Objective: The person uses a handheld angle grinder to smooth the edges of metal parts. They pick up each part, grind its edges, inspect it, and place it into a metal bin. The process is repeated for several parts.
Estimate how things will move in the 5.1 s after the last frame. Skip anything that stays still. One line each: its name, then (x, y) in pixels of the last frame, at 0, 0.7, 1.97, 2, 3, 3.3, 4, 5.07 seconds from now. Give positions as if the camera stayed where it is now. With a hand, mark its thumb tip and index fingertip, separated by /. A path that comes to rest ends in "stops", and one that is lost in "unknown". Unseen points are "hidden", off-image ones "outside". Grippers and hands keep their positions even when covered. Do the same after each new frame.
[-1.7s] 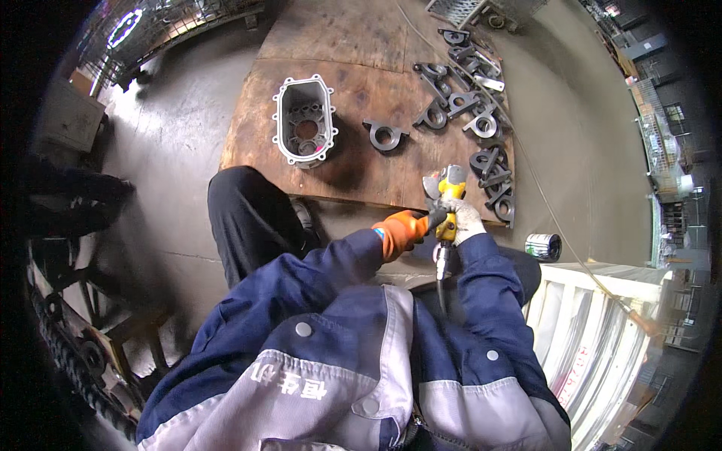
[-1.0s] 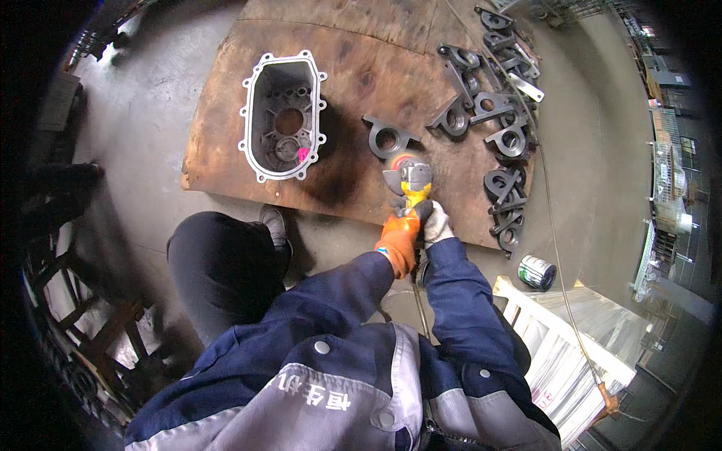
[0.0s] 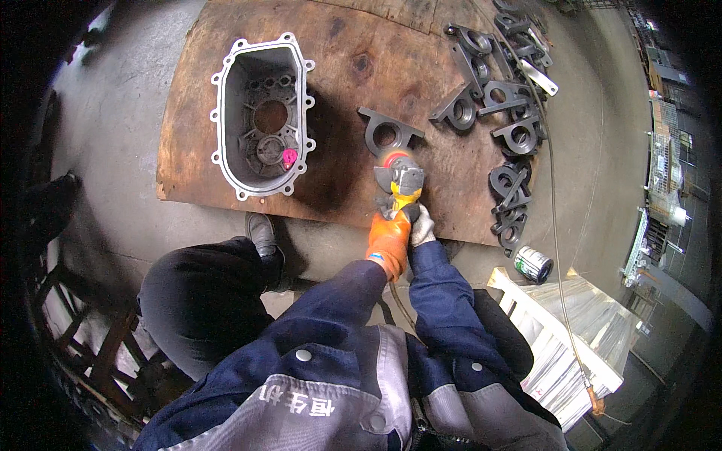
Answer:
yellow angle grinder: (405, 191) (418, 180) (393, 175) (396, 178) (548, 301) (548, 300) (541, 258) (493, 222)
metal pillow-block bearing housing: (388, 132) (388, 132) (388, 132) (388, 132) (374, 145) (390, 151) (451, 331) (353, 260)
left hand: (413, 209)/(392, 213) (428, 196)/(418, 196) (407, 189)/(396, 193) (409, 194)/(398, 199) (355, 153)/(351, 144) (380, 186)/(380, 179) (392, 384)/(447, 316) (286, 292)/(306, 237)
right hand: (414, 195)/(394, 193) (425, 189)/(407, 185) (407, 176)/(382, 177) (409, 181)/(385, 182) (547, 312)/(535, 290) (547, 308)/(536, 287) (535, 267)/(528, 238) (477, 235)/(475, 216)

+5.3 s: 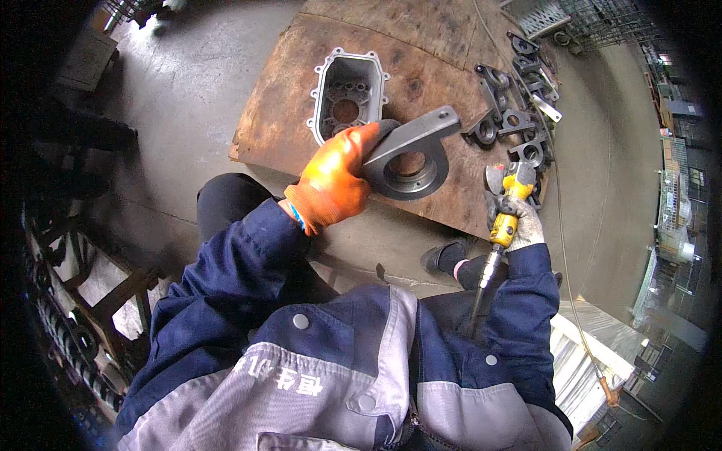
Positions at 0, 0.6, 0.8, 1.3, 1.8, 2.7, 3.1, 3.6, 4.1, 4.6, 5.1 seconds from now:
yellow angle grinder: (514, 197) (508, 202) (509, 201) (511, 205) (508, 204) (373, 146) (361, 147) (373, 146) (423, 162) (406, 152) (408, 151)
metal pillow-block bearing housing: (408, 160) (418, 162) (393, 120) (363, 128) (368, 131) (329, 132) stops
left hand: (378, 182)/(397, 134) (379, 187)/(398, 139) (357, 143)/(373, 114) (331, 123)/(342, 112) (356, 155)/(351, 115) (388, 161)/(387, 172) (382, 161)/(374, 177) (404, 172)/(387, 182) (442, 193)/(427, 194) (424, 177)/(411, 184) (423, 169)/(416, 182)
right hand: (504, 204)/(502, 196) (500, 208)/(499, 199) (501, 206)/(497, 198) (503, 210)/(497, 199) (498, 212)/(492, 200) (379, 155)/(366, 161) (364, 147)/(351, 153) (378, 149)/(363, 161) (423, 164)/(408, 172) (408, 157)/(394, 165) (412, 156)/(397, 162)

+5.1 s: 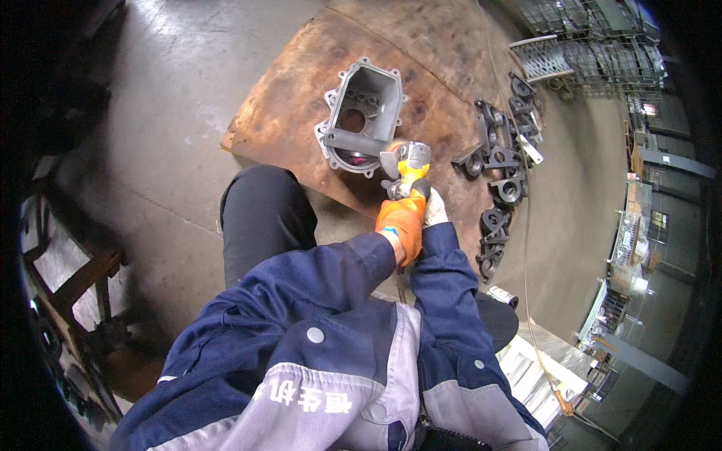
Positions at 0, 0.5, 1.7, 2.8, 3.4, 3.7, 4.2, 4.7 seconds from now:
yellow angle grinder: (412, 173) (412, 186) (403, 170) (409, 179) (515, 251) (506, 224) (505, 227) (496, 229)
metal pillow-block bearing housing: (358, 143) (358, 143) (358, 143) (358, 143) (371, 146) (271, 131) hidden hidden
left hand: (427, 194)/(413, 203) (424, 208)/(393, 214) (412, 200)/(387, 200) (422, 204)/(409, 209) (356, 144)/(356, 136) (280, 120)/(261, 108) unknown
right hand: (413, 177)/(397, 180) (418, 192)/(400, 191) (393, 178)/(380, 177) (406, 188)/(389, 184) (515, 256)/(508, 236) (515, 218)/(503, 200) (515, 200)/(507, 192) (509, 218)/(506, 220)

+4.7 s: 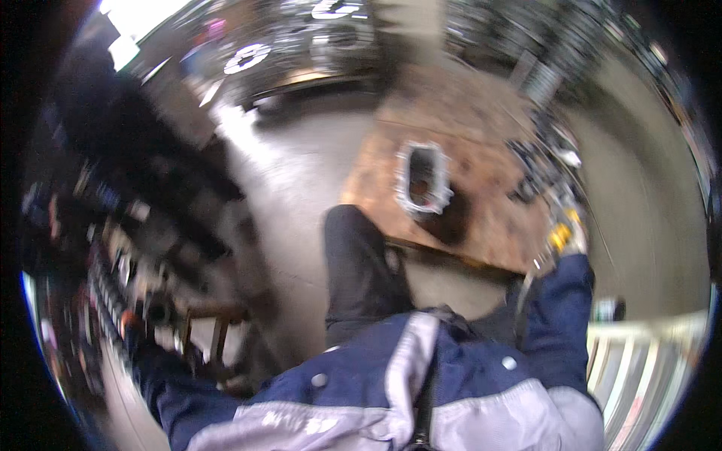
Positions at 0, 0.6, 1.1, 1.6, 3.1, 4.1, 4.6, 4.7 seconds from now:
yellow angle grinder: (564, 229) (596, 259) (605, 286) (608, 275) (490, 215) (489, 219) (452, 210) (446, 211)
metal pillow-block bearing housing: (566, 228) (566, 228) (564, 222) (553, 215) (428, 201) stops
left hand: (142, 311)/(136, 309) (389, 119)/(383, 103) (547, 233)/(544, 224) (542, 221)/(546, 223) (482, 261)/(485, 251) (498, 222)/(494, 238) (474, 217)/(462, 240) (471, 219)/(456, 239)
right hand: (569, 213)/(568, 216) (599, 255)/(590, 238) (617, 287)/(601, 273) (614, 269)/(603, 265) (487, 215)/(481, 219) (482, 224)/(476, 224) (458, 213)/(446, 222) (452, 213)/(440, 223)

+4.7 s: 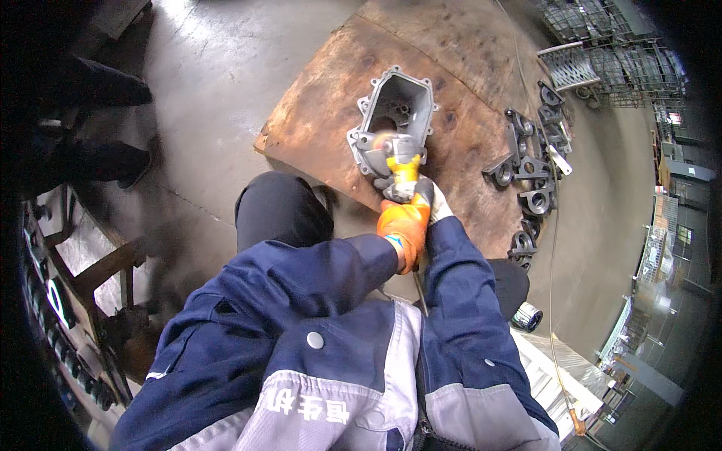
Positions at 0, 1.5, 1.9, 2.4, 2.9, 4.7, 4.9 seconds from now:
yellow angle grinder: (403, 170) (451, 183) (554, 231) (555, 245) (554, 258) (467, 208) (454, 210)
metal pillow-block bearing housing: (370, 142) (370, 142) (398, 145) (436, 161) (454, 187) (492, 219) (486, 208)
left hand: (433, 199)/(403, 206) (455, 207)/(435, 210) (389, 146)/(392, 133) (437, 172)/(428, 170) (441, 181)/(448, 184) (469, 247)/(480, 187) (462, 242)/(474, 178)
right hand: (410, 176)/(390, 179) (442, 188)/(435, 181) (556, 238)/(549, 221) (565, 249)/(561, 240) (559, 261)/(552, 245) (463, 206)/(455, 203) (453, 214)/(447, 212)

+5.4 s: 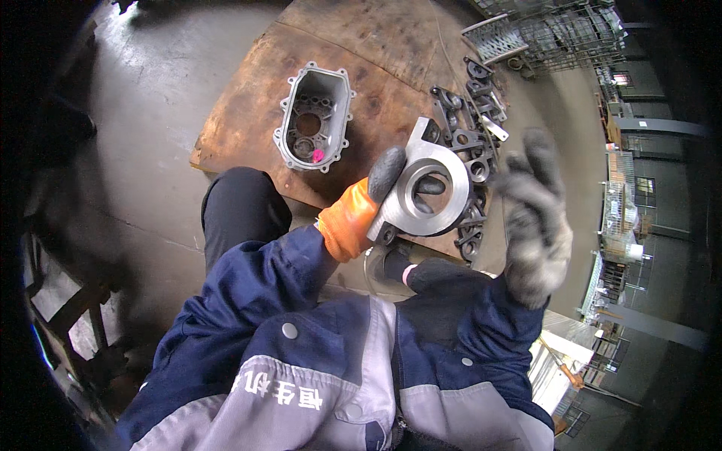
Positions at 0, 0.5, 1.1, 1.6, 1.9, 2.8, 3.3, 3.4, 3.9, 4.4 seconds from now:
metal pillow-block bearing housing: (424, 188) (420, 220) (437, 219) (438, 210) (436, 228) (444, 202) (429, 178) (411, 155) (56, 246) hidden
left hand: (391, 153)/(435, 168) (422, 207)/(440, 187) (409, 188)/(444, 198) (405, 170)/(456, 187) (427, 239)/(453, 188) (432, 195)/(435, 198) (432, 193)/(421, 174) (414, 180)/(405, 160) (51, 273)/(53, 267) unknown
right hand: (506, 211)/(506, 177) (435, 215)/(433, 187) (596, 256)/(567, 235) (447, 315)/(487, 211) (428, 266)/(455, 200) (502, 250)/(495, 213) (455, 285)/(449, 248) (455, 282)/(453, 248) (449, 205)/(447, 198) (449, 193)/(448, 191)

